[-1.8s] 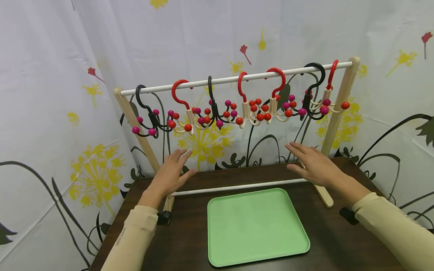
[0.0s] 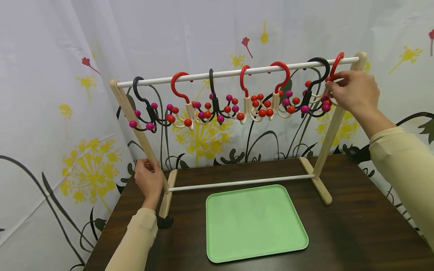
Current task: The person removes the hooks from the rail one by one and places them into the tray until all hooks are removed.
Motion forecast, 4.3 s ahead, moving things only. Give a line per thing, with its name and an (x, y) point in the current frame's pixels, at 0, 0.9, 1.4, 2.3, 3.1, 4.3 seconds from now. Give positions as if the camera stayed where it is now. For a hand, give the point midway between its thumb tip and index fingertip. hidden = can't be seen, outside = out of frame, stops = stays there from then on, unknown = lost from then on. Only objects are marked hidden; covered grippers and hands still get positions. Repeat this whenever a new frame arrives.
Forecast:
red and cream hook with red balls: (330, 85) (347, 84) (344, 128) (279, 189) (276, 192) (276, 192)
right hand: (320, 80) (340, 80) (338, 127) (272, 185) (267, 189) (306, 87)

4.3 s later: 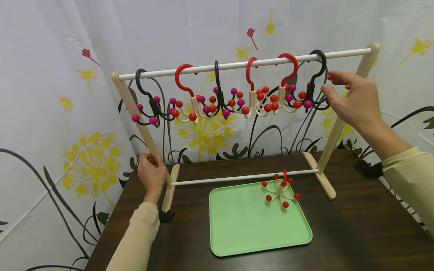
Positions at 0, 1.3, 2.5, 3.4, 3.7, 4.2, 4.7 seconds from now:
black hook with magenta balls: (311, 89) (315, 82) (332, 141) (297, 209) (295, 209) stops
right hand: (315, 81) (301, 82) (319, 140) (285, 206) (283, 205) (284, 206) (300, 197)

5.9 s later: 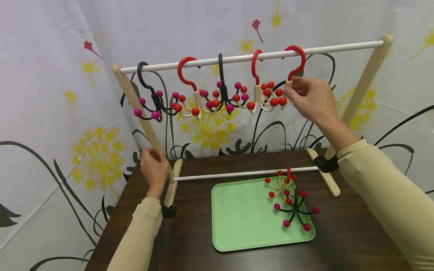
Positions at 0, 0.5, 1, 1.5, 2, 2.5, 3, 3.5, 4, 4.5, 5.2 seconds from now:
red and cream hook with red balls: (289, 86) (292, 85) (313, 70) (331, 116) (283, 208) (276, 221) (278, 219) stops
right hand: (278, 85) (283, 84) (303, 70) (318, 119) (273, 209) (265, 222) (268, 218) (272, 217) (271, 218) (280, 218) (274, 105)

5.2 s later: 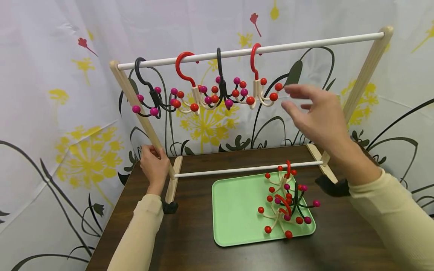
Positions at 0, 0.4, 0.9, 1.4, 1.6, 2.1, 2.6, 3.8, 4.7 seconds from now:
red and cream hook with red balls: (257, 85) (257, 85) (260, 84) (266, 78) (272, 79) (266, 158) (255, 216) (259, 221) (254, 220)
right hand: (273, 100) (249, 77) (248, 82) (253, 77) (259, 82) (253, 159) (244, 218) (247, 220) (257, 199)

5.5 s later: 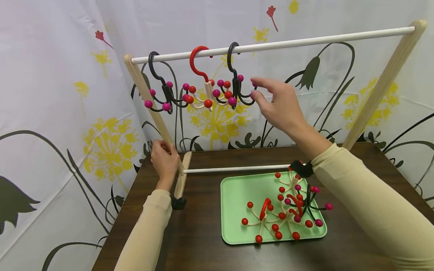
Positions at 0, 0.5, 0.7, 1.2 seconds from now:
black hook with magenta balls: (236, 84) (236, 84) (236, 84) (248, 74)
right hand: (243, 85) (226, 82) (226, 84) (238, 74)

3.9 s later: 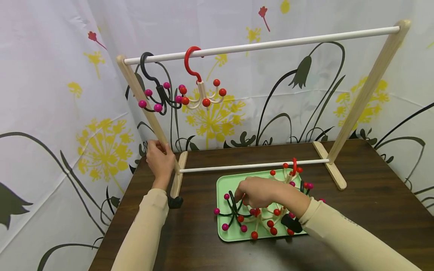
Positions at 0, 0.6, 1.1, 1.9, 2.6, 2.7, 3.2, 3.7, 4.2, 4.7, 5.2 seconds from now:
red and cream hook with red balls: (201, 87) (201, 87) (200, 87) (211, 83) (248, 123) (248, 135) (256, 169) (261, 178) (260, 181) stops
right hand: (234, 200) (212, 107) (192, 85) (201, 89) (237, 124) (240, 137) (245, 168) (251, 176) (252, 177) (257, 172) (233, 135)

